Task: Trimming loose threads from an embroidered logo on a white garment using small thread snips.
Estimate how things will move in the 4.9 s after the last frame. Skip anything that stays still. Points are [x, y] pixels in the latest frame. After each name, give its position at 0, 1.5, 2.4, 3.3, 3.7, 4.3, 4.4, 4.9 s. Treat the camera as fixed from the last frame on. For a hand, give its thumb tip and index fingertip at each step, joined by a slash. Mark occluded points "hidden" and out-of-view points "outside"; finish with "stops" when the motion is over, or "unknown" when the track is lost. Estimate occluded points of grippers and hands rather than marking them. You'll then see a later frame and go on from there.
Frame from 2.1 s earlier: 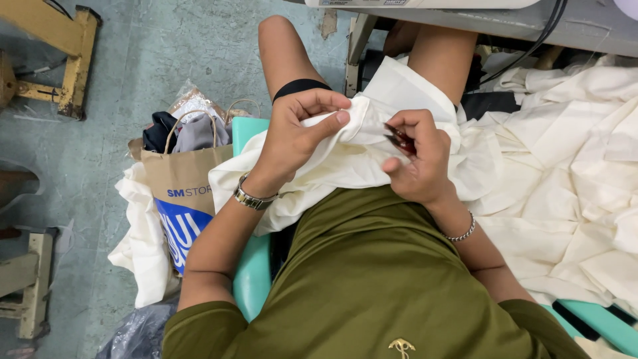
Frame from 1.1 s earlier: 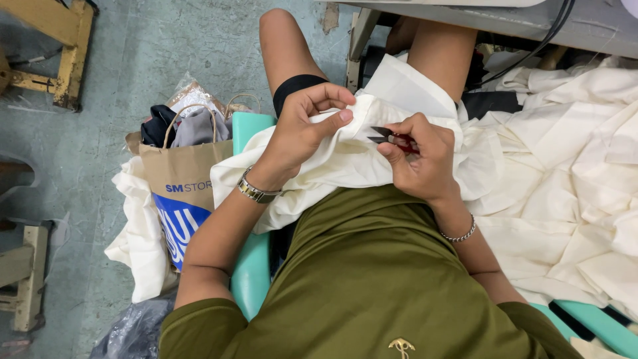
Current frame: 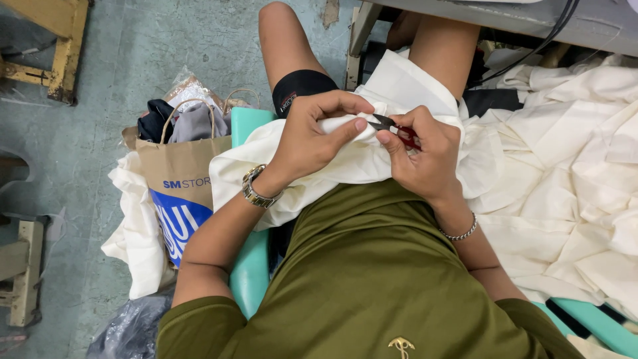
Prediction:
red thread snips: [395, 129] [406, 131] [420, 137] [455, 122] [446, 139] [484, 87] [480, 96] [415, 135]
white garment with embroidered logo: [357, 150] [358, 149] [359, 148] [362, 144] [354, 124] [382, 145] [382, 145] [374, 145]
left hand: [367, 120]/[374, 107] [368, 125]/[370, 111] [365, 128]/[371, 122] [358, 127]/[360, 127] [392, 140]/[389, 143] [387, 120]/[378, 136] [383, 116]/[380, 129] [380, 115]/[388, 119]
right hand: [380, 126]/[393, 121] [392, 125]/[403, 124] [384, 136]/[400, 101] [436, 113]/[418, 129] [428, 134]/[419, 142] [484, 90]/[466, 90] [502, 105]/[472, 92] [404, 129]/[414, 127]

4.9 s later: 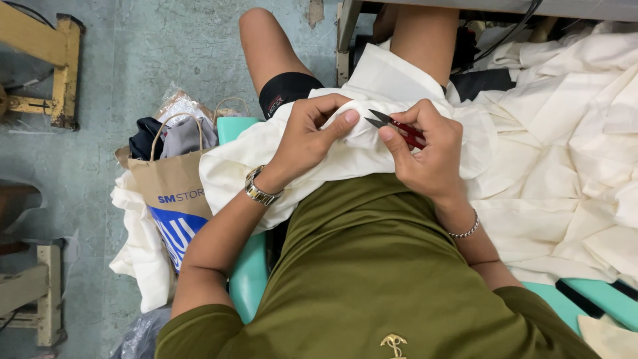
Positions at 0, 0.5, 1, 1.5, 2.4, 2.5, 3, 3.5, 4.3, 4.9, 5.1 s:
red thread snips: [396, 128] [395, 127] [403, 128] [394, 131] [405, 134] [407, 134] [400, 130] [391, 140] [382, 161] [394, 137] [398, 139]
white garment with embroidered logo: [355, 142] [353, 142] [351, 144] [351, 145] [351, 146] [350, 146] [351, 146] [348, 150] [348, 148] [348, 157] [347, 158]
left hand: [357, 112]/[366, 114] [360, 115]/[370, 118] [361, 117]/[372, 117] [363, 121]/[374, 122] [356, 118]/[366, 121] [355, 116]/[365, 119] [359, 119]/[367, 122] [359, 126]/[364, 135] [361, 131]/[372, 120] [361, 141]/[373, 126] [360, 141]/[375, 122]
right hand: [383, 123]/[395, 120] [385, 119]/[393, 120] [393, 124]/[402, 125] [383, 127]/[396, 125] [396, 125]/[402, 127] [398, 126]/[404, 128] [390, 124]/[399, 123] [368, 140]/[386, 131] [362, 183]/[366, 152] [382, 132]/[389, 137] [386, 134]/[392, 141]

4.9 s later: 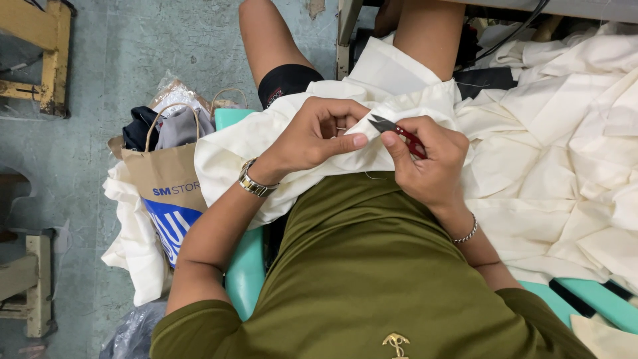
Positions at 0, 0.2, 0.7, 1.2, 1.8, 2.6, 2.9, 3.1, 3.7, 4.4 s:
red thread snips: [398, 134] [401, 136] [411, 134] [406, 135] [384, 160] [419, 145] [430, 152] [408, 136] [409, 132] [408, 138]
white garment with embroidered logo: [351, 154] [350, 154] [353, 153] [364, 140] [365, 137] [362, 133] [361, 133] [360, 137] stops
left hand: [365, 137]/[377, 122] [364, 138]/[379, 118] [360, 135]/[378, 103] [365, 148]/[387, 109] [348, 117]/[389, 126] [359, 143]/[382, 108] [359, 148]/[382, 112] [363, 150]/[387, 117] [363, 154]/[387, 117] [366, 158]/[390, 119]
right hand: [386, 128]/[392, 134] [390, 131]/[395, 137] [403, 126]/[406, 137] [396, 124]/[399, 138] [373, 149]/[383, 160] [401, 151]/[409, 139] [410, 167]/[426, 143] [395, 147]/[409, 127] [393, 140]/[408, 123] [394, 142]/[405, 134]

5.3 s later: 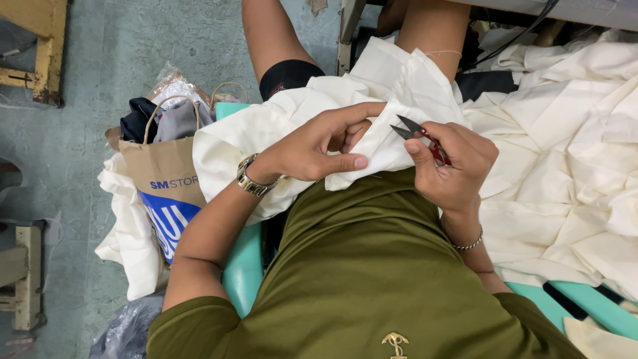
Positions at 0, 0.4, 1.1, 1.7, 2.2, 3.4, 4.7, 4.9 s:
red thread snips: [421, 137] [413, 136] [371, 185] [414, 139] [411, 143] [404, 144] [415, 133] [410, 134]
left hand: [367, 162]/[397, 109] [368, 169]/[399, 114] [375, 134]/[397, 121] [371, 145]/[382, 119] [374, 153]/[390, 114] [374, 174]/[394, 97] [378, 143]/[382, 116] [379, 145]/[383, 118]
right hand: [405, 136]/[415, 133] [401, 133]/[407, 135] [355, 178]/[367, 174] [401, 137]/[406, 139] [397, 140]/[405, 142] [387, 146]/[398, 144] [398, 134]/[410, 129] [391, 133]/[404, 131]

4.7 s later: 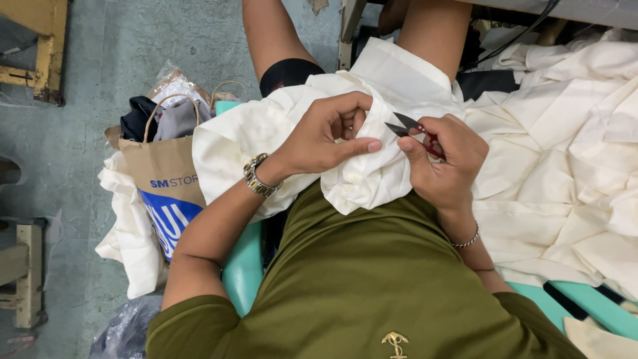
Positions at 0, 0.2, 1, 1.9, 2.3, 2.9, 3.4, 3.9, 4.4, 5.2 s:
red thread snips: [417, 133] [411, 134] [410, 134] [408, 136] [404, 137] [416, 136] [417, 133] [415, 135] [415, 136] [424, 131]
white garment with embroidered logo: [367, 132] [368, 132] [368, 136] [367, 136] [369, 139] [367, 137] [367, 138] [368, 139] [370, 142] [375, 148]
left hand: [379, 143]/[383, 116] [380, 145]/[385, 117] [379, 149]/[386, 118] [379, 148]/[385, 118] [380, 153]/[378, 134] [379, 152]/[388, 117] [380, 155]/[392, 116] [379, 157]/[391, 117] [380, 162]/[393, 121] [374, 169]/[402, 114]
right hand: [399, 134]/[411, 129] [393, 133]/[405, 131] [397, 132]/[405, 136] [393, 133]/[402, 137] [389, 133]/[400, 136] [406, 132]/[409, 137] stops

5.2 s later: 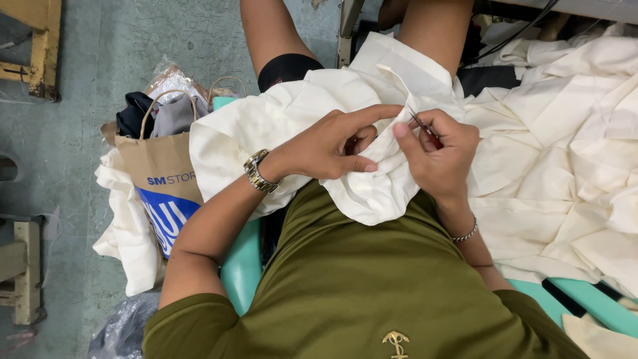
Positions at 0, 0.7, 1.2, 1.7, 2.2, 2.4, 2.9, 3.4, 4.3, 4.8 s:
red thread snips: [425, 128] [434, 117] [440, 113] [429, 98] [415, 108] [414, 109] [406, 108] [404, 114] [427, 107] [396, 167]
white garment with embroidered logo: [375, 145] [357, 119] [358, 143] [361, 140] [358, 139] [356, 138] [357, 139] [357, 138] [353, 136] [345, 135]
left hand: [374, 166]/[403, 110] [378, 173]/[412, 142] [391, 118]/[394, 107] [381, 111]/[382, 119] [381, 112]/[379, 120] [381, 113]/[380, 120] [381, 119]/[380, 125] [378, 114]/[378, 121] [373, 110]/[375, 113] [318, 50]/[320, 58]
right hand: [400, 123]/[409, 132] [409, 117]/[417, 109] [417, 114]/[414, 121] [409, 100]/[406, 112] [408, 115]/[411, 101] [401, 117]/[413, 102] [397, 115]/[407, 105] [400, 121]/[408, 109] [395, 121]/[415, 97] [407, 150]/[387, 152]

